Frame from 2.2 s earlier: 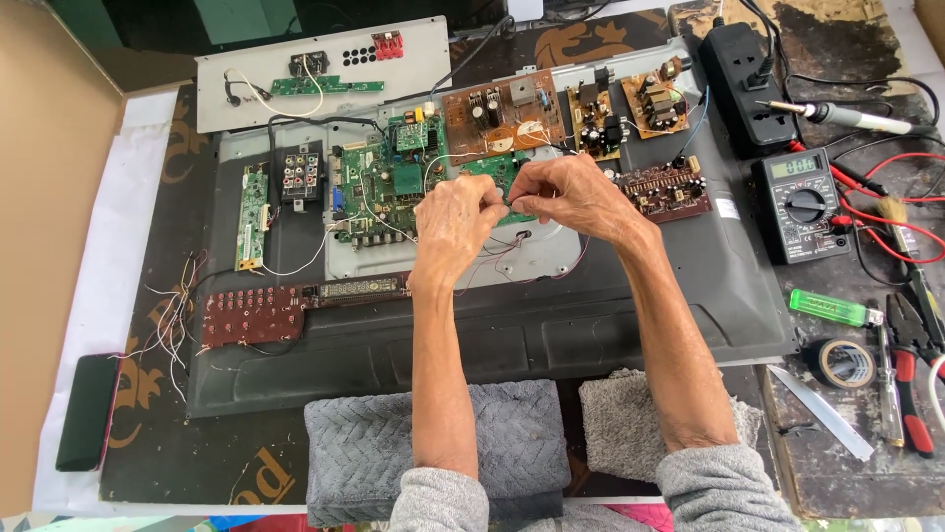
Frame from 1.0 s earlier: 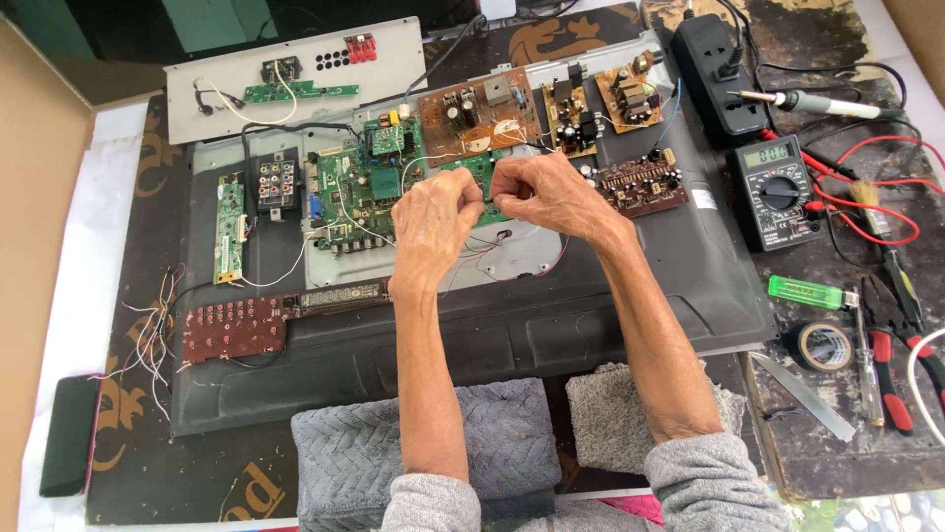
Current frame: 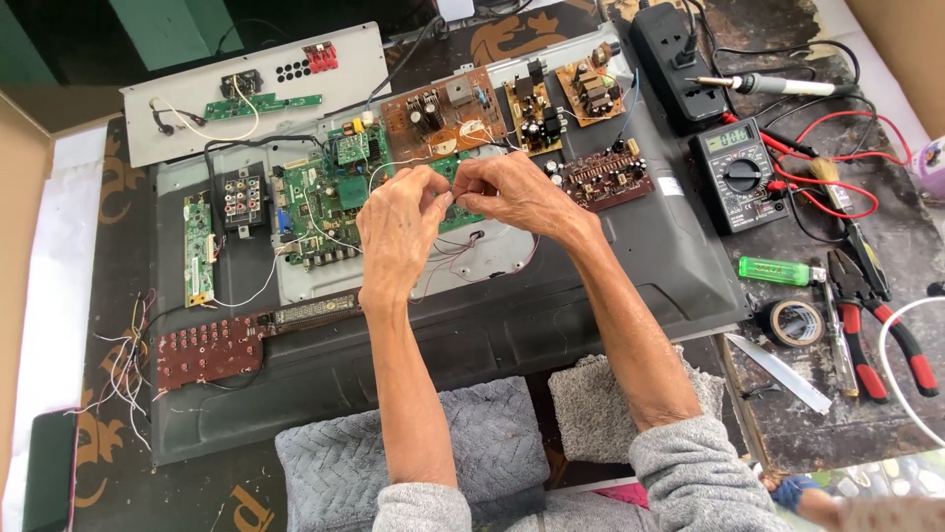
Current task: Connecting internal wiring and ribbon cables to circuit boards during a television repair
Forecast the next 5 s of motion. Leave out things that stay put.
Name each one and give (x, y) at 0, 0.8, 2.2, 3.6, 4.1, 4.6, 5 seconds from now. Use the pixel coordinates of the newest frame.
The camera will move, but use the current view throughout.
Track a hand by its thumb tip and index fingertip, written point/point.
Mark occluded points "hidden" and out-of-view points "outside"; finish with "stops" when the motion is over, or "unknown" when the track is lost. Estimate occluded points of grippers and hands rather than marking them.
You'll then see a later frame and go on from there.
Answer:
folded blue-gray towel: (412, 458) (412, 458) (412, 458) (412, 458) (431, 448) (407, 463) (412, 450)
folded pink banknotes: hidden hidden hidden (381, 509) outside outside hidden
thin black wire: (452, 202) (454, 199) (438, 215) (433, 238) stops
left hand: (446, 200)/(449, 196) (443, 196)/(447, 196) (630, 498)/(617, 498) (373, 507)/(378, 495) outside outside/(263, 531) (308, 512)/(267, 483)
right hand: (464, 200)/(464, 205) (463, 198)/(466, 202) (460, 197)/(459, 203) (443, 209)/(426, 196) (412, 523)/(365, 480) (380, 450)/(361, 437) (398, 502)/(366, 487)

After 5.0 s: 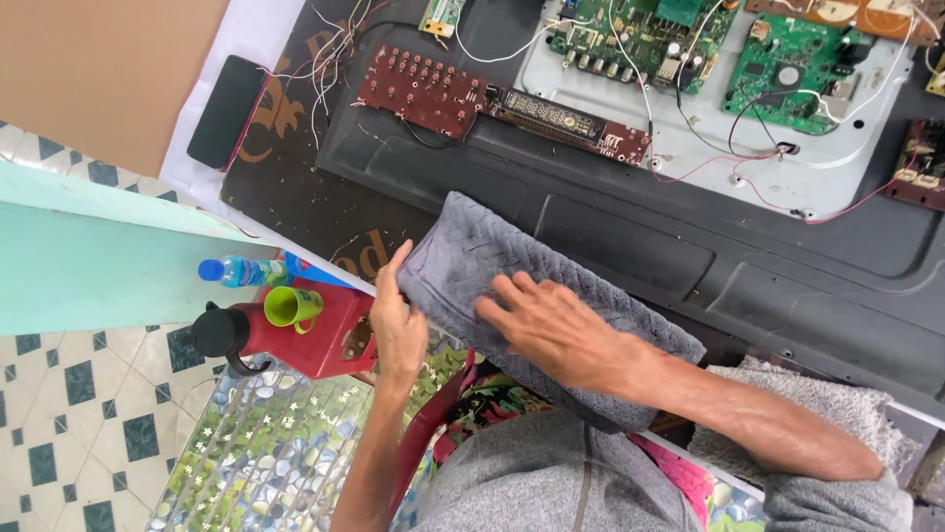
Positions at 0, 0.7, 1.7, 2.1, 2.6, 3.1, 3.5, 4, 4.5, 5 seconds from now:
thin black wire: (741, 117) hidden (759, 94) (761, 130) (795, 146) (759, 93) (741, 96) (741, 105) (739, 108) (749, 111)
thin white wire: (839, 117) (839, 117) hidden hidden hidden (863, 89) hidden hidden hidden hidden
left hand: (431, 296)/(413, 249) (485, 293)/(482, 289) (767, 72)/(764, 73) (781, 94)/(788, 94) (792, 146)/(804, 151) (776, 65)/(791, 70) (757, 81)/(769, 84) (744, 88)/(758, 93) (746, 101)/(763, 110) (745, 66)/(764, 73)
right hand: (517, 344)/(499, 313) (544, 346)/(528, 304) (839, 113)/(845, 108) (847, 150)/(842, 149) (861, 150)/(858, 150) (837, 103)/(855, 97) (800, 100)/(799, 83) (798, 102)/(793, 105) (799, 107)/(800, 115) (812, 106)/(806, 109)

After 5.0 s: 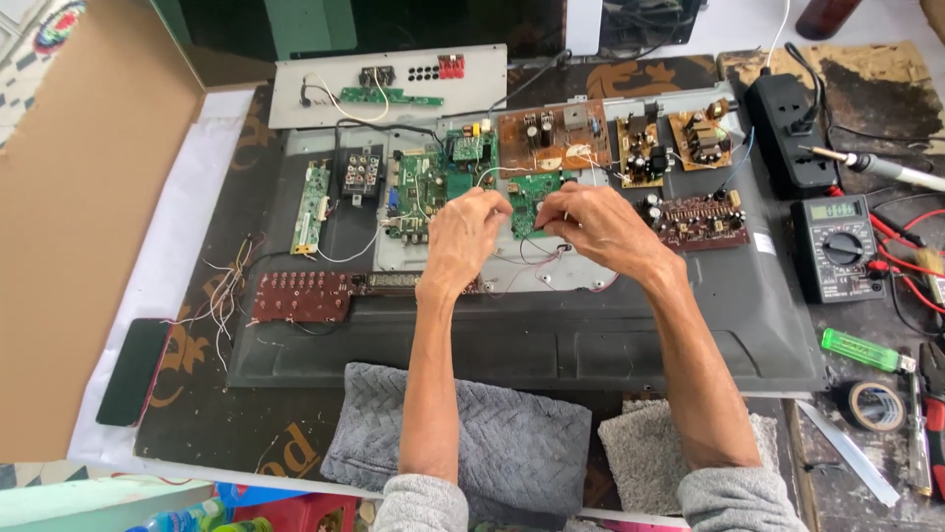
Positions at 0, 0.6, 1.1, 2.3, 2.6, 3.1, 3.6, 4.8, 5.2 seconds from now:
thin black wire: (527, 236) (528, 242) (531, 239) (544, 235) (548, 233) (552, 230) (551, 239) (551, 241) (535, 255)
left hand: (500, 218)/(513, 218) (507, 223)/(518, 222) (520, 242)/(533, 244) (534, 237)/(539, 237) (537, 236)/(541, 234) (541, 232)/(546, 234) (537, 240)/(540, 242) (535, 228)/(534, 237) (460, 203)/(466, 204)
right hand: (545, 229)/(544, 231) (546, 235)/(547, 236) (548, 234)/(549, 236) (555, 231)/(551, 232) (563, 226)/(559, 228) (560, 233)/(563, 238) (560, 240)/(563, 244) (565, 239)/(560, 247) (557, 253)/(556, 255)

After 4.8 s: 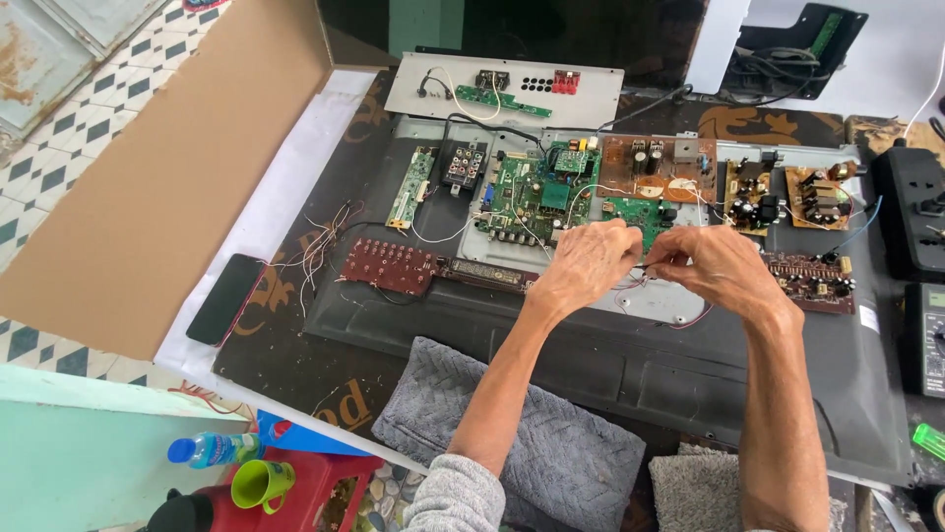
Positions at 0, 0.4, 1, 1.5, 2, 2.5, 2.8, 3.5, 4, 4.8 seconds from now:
thin black wire: (642, 267) (623, 277) (623, 266) (625, 259) stops
left hand: (631, 251)/(628, 260) (563, 212)/(568, 214) (560, 227)/(567, 230) (600, 240)/(605, 246) (584, 232)/(586, 236) (558, 213)/(567, 220) (558, 213)/(565, 220) (590, 223)/(596, 226) (590, 213)/(601, 217) (597, 206)/(605, 211)
right hand: (660, 268)/(652, 276) (649, 280)/(646, 282) (647, 288)/(640, 275) (659, 256)/(652, 251) (646, 260)/(639, 258) (646, 247)/(641, 244) (681, 226)/(678, 226) (700, 227)/(698, 225) (729, 215)/(725, 212) (702, 233)/(680, 228)

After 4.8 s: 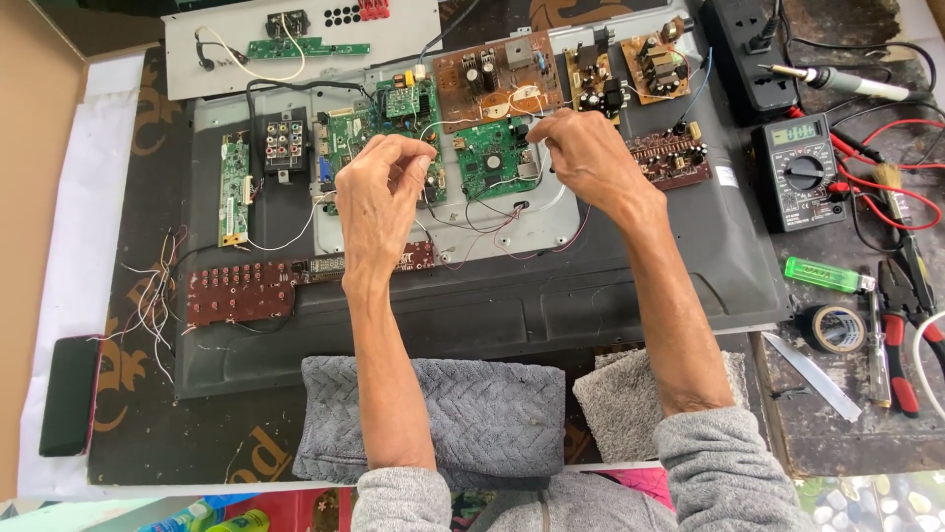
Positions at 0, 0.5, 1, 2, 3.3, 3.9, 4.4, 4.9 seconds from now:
thin white wire: (534, 176) (533, 179) (527, 175) (516, 163) (505, 163) (489, 175) (475, 188) (480, 187)
left hand: (422, 154)/(434, 156) (425, 156)/(436, 160) (426, 164)/(439, 166) (457, 193)/(462, 205) (493, 204)/(495, 209) (450, 202)/(449, 209) (449, 198)/(455, 204) (429, 194)/(441, 197)
right hand: (552, 141)/(531, 142) (558, 143)/(535, 135) (552, 137)/(525, 129) (554, 133)/(526, 125) (533, 148)/(520, 154) (519, 184)/(513, 191) (499, 217)/(499, 218) (507, 188)/(507, 190)

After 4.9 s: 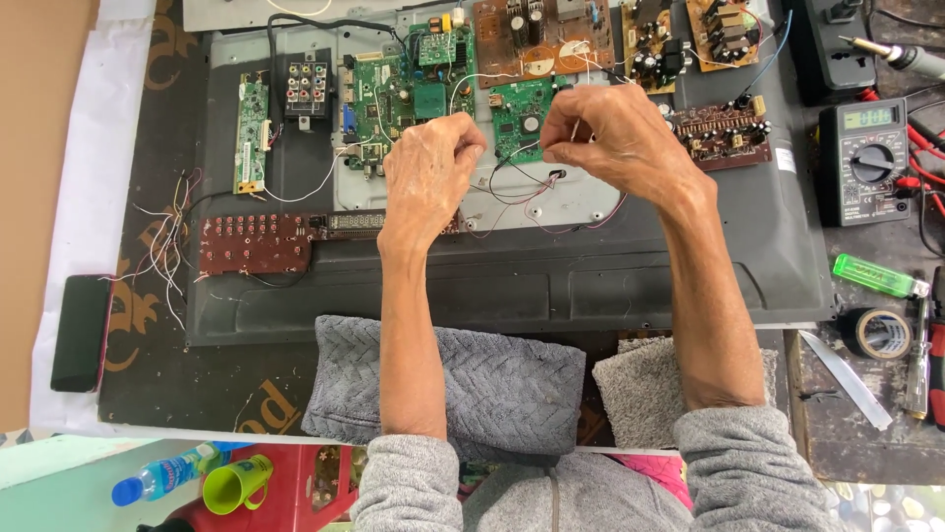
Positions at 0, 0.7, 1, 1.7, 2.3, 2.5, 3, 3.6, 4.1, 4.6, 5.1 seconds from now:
thin white wire: (524, 148) (536, 150) (540, 148) (546, 150) (559, 141) (578, 139) stops
thin pink wire: (607, 217) (607, 217) (607, 217) (607, 217) (606, 226) (610, 213) (579, 176) (578, 174) (622, 197) (616, 213) (616, 213)
left hand: (463, 153)/(476, 157) (446, 132)/(457, 136) (486, 158)/(505, 154) (508, 157)/(511, 163) (564, 220)/(552, 226) (539, 199)/(542, 215) (548, 175)/(552, 178) (556, 169)/(554, 179) (553, 173)/(545, 197) (546, 215)/(537, 228) (583, 216)/(562, 207)
right hand: (550, 153)/(550, 155) (538, 151)/(532, 152) (543, 153)/(535, 154) (564, 154)/(550, 147) (596, 127)/(592, 138) (604, 152)/(598, 160) (589, 175)/(581, 181) (596, 170)/(585, 180) (685, 69)/(671, 74) (682, 99)/(684, 92) (658, 118)/(661, 104)

